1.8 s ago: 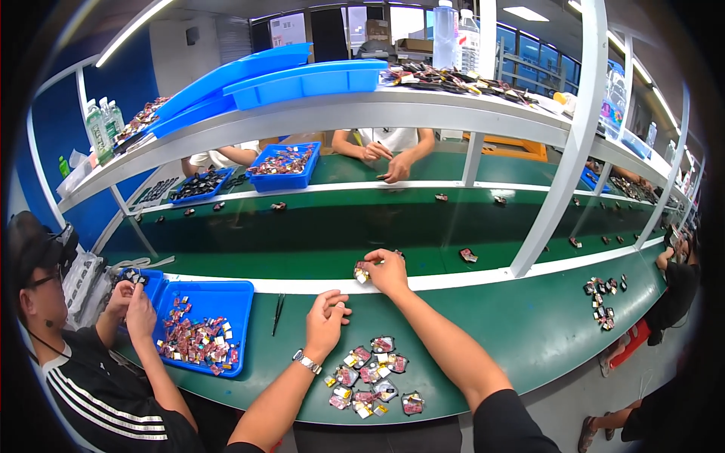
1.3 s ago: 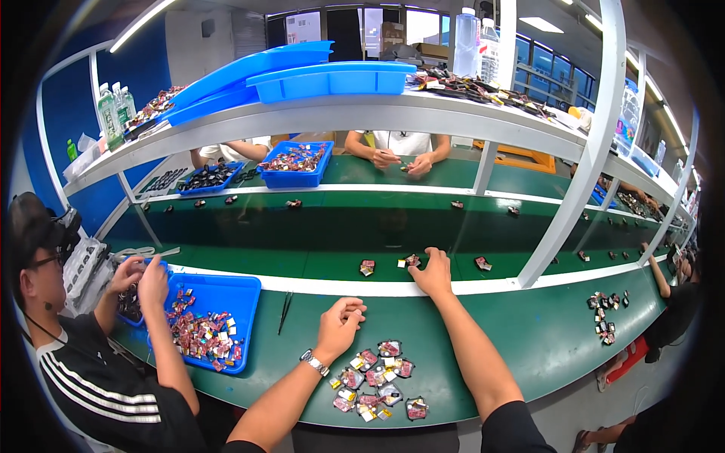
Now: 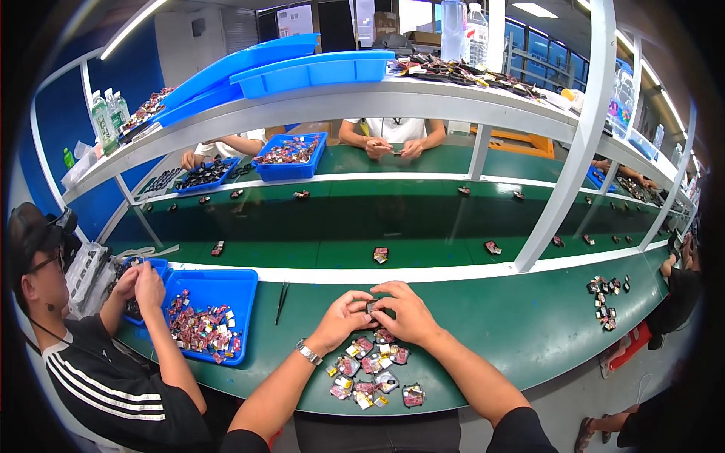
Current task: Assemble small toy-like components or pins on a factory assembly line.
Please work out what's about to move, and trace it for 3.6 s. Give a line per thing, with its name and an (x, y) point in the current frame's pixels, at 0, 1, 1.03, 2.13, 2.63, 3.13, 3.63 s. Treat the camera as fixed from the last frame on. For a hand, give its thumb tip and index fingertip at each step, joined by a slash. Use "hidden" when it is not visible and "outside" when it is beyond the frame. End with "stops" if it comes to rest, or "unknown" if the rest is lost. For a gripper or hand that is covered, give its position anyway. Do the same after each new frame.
black shell with red circuit board and battery: (372, 309) (379, 309) (379, 309) (386, 303) (381, 306) (383, 311) (399, 238)
left hand: (368, 315)/(371, 299) (366, 310)/(372, 301) (366, 311)/(372, 301) (363, 308)/(368, 296) (365, 309)/(370, 298) (365, 308)/(367, 301) (354, 296)/(357, 286)
right hand: (377, 314)/(377, 310) (376, 317)/(372, 309) (375, 317)/(372, 309) (377, 311)/(375, 304) (375, 312)/(373, 305) (374, 309)/(375, 299) (403, 232)/(407, 229)

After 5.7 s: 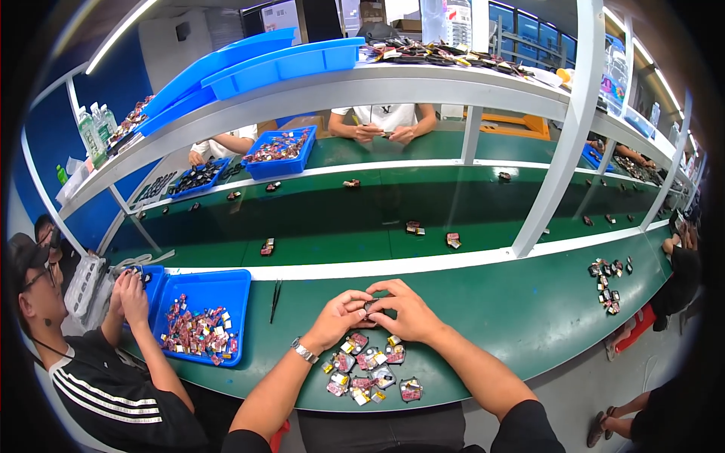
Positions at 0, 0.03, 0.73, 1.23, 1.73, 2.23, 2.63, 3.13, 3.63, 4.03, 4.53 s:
black shell with red circuit board and battery: (370, 309) (371, 309) (371, 306) (372, 304) (371, 301) (368, 305) (367, 305) (368, 305) (386, 249) (413, 233) (413, 233)
black shell with red circuit board and battery: (267, 246) (267, 246) (267, 246) (267, 246) (267, 246) (267, 246) (267, 246) (267, 246) (267, 246) (267, 246) (300, 284)
left hand: (364, 311)/(371, 298) (363, 311)/(370, 298) (362, 307)/(367, 296) (362, 308)/(366, 297) (359, 306)/(362, 295) (360, 306)/(364, 294) (361, 306)/(365, 295) (360, 305)/(364, 294) (348, 294)/(348, 279) (328, 285)/(328, 279) (322, 278)/(327, 278)
right hand: (375, 316)/(373, 312) (376, 315)/(373, 311) (373, 313)/(371, 307) (372, 316)/(368, 308) (373, 313)/(367, 305) (376, 311)/(372, 302) (374, 310)/(372, 303) (373, 309)/(371, 300) (385, 253)/(386, 243) (337, 249)/(356, 233) (356, 283)/(350, 251)

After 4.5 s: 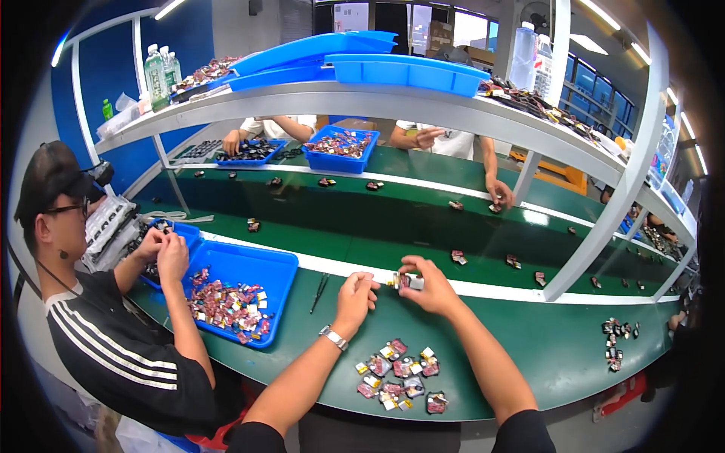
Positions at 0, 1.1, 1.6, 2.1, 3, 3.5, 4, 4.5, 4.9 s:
black shell with red circuit board and battery: (409, 282) (472, 309) (475, 312) (468, 307) (463, 308) (453, 310) (452, 313) (451, 317) (448, 258)
left hand: (371, 280)/(375, 281) (401, 314)/(409, 300) (402, 319)/(411, 306) (400, 313)/(409, 304) (398, 311)/(407, 301) (399, 310)/(406, 301) (402, 309)/(406, 303) (404, 314)/(408, 305) (394, 303)/(395, 290)
right hand: (402, 292)/(405, 261) (416, 322)/(416, 314) (414, 326)/(413, 320) (409, 321)/(408, 313) (408, 321)/(407, 310) (412, 317)/(413, 308) (412, 314)/(414, 306) (413, 311)/(416, 305) (445, 253)/(446, 252)

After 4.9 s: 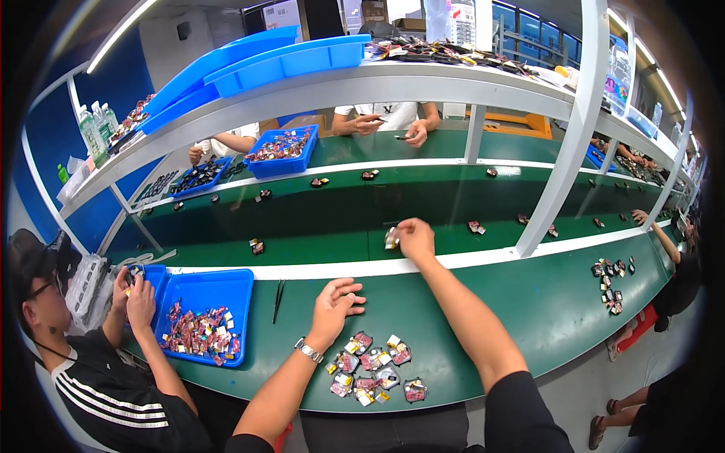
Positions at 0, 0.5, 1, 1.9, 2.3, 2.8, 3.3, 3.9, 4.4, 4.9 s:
black shell with red circuit board and battery: (392, 238) (448, 225) stops
black shell with red circuit board and battery: (400, 353) (400, 353) (379, 318) (371, 301) (370, 303) (371, 304) (368, 301) (367, 297) (364, 297) (361, 298)
left hand: (352, 295)/(352, 281) (360, 298)/(363, 290) (375, 312)/(384, 305) (365, 308)/(370, 292) (364, 309)/(369, 291) (364, 308)/(369, 293) (360, 302)/(366, 291) (357, 301)/(361, 290) stops
right hand: (399, 231)/(400, 229) (412, 340)/(422, 336) (390, 310)/(389, 305) (378, 304)/(376, 299) (379, 308)/(376, 303) (377, 311)/(376, 308) (371, 307)/(370, 302) (368, 307)/(364, 301) (366, 309)/(360, 300) (369, 304)/(366, 297)

